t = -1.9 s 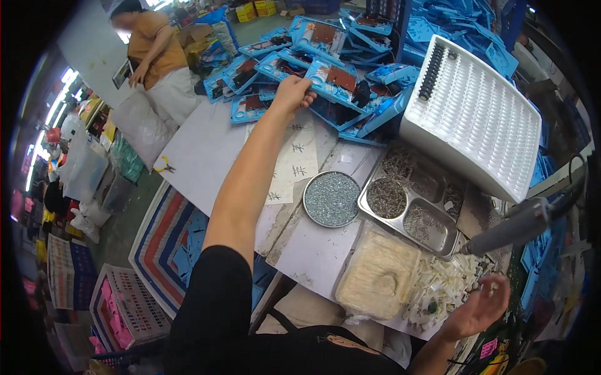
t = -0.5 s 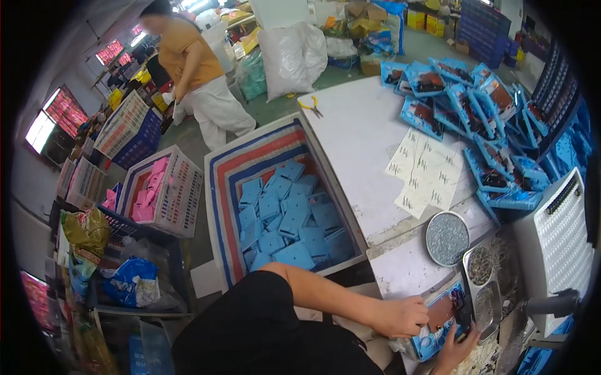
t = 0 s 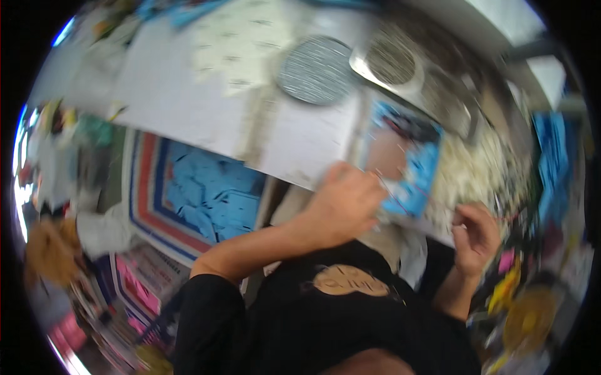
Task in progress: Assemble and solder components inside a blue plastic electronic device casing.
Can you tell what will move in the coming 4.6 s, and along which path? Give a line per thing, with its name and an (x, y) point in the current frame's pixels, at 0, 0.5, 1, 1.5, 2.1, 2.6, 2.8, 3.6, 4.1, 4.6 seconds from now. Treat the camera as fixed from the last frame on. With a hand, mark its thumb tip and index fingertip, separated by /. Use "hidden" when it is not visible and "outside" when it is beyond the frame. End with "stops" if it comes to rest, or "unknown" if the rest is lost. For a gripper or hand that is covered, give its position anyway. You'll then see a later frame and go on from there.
left hand: (371, 225)/(385, 195) (385, 228)/(399, 223) (341, 219)/(340, 206) (332, 222)/(324, 220) (341, 215)/(342, 214) (335, 209)/(336, 193) (347, 205)/(351, 194) (351, 205)/(357, 198) (348, 205)/(353, 198) (352, 205)/(360, 195)
right hand: (452, 227)/(458, 207) (445, 246)/(452, 222) (392, 212)/(388, 197) (358, 212)/(361, 197) (354, 210)/(365, 201) (355, 211)/(363, 202) (359, 219)/(366, 203) unknown

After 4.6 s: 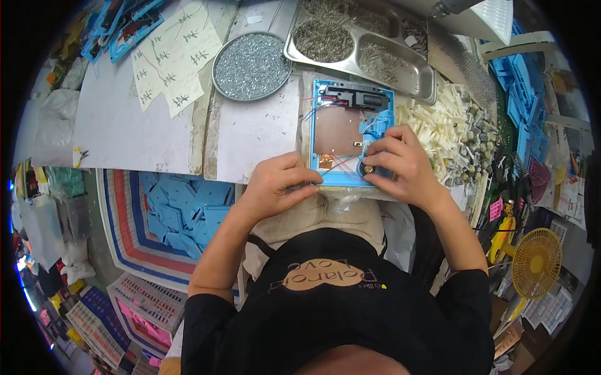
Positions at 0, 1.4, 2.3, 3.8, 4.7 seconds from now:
left hand: (313, 192)/(318, 179) (241, 220)/(243, 222) unknown
right hand: (371, 175)/(372, 161) (278, 223)/(274, 221) (276, 216)/(272, 214) (306, 257)/(290, 248) (382, 165)/(379, 150)

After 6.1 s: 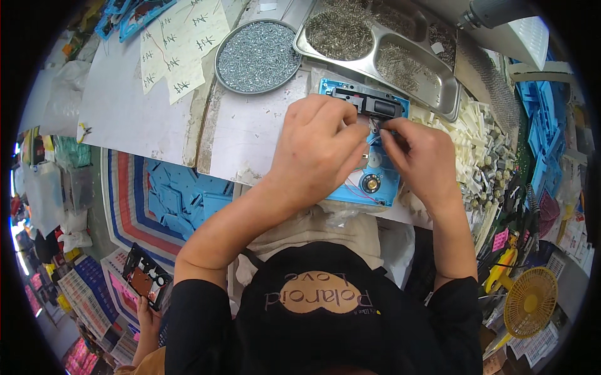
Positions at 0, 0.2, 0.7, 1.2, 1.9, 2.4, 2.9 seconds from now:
left hand: (357, 148)/(363, 130) (362, 165)/(366, 150) (362, 157)/(365, 145) (371, 169)/(373, 146) (367, 166)/(367, 151) (329, 126)/(324, 114) (325, 95)/(322, 88)
right hand: (385, 134)/(389, 131) (377, 132)/(390, 138) (381, 136)/(380, 134) (382, 130)/(385, 126) (379, 127)/(383, 125) (380, 126)/(385, 123) (378, 125)/(381, 121)

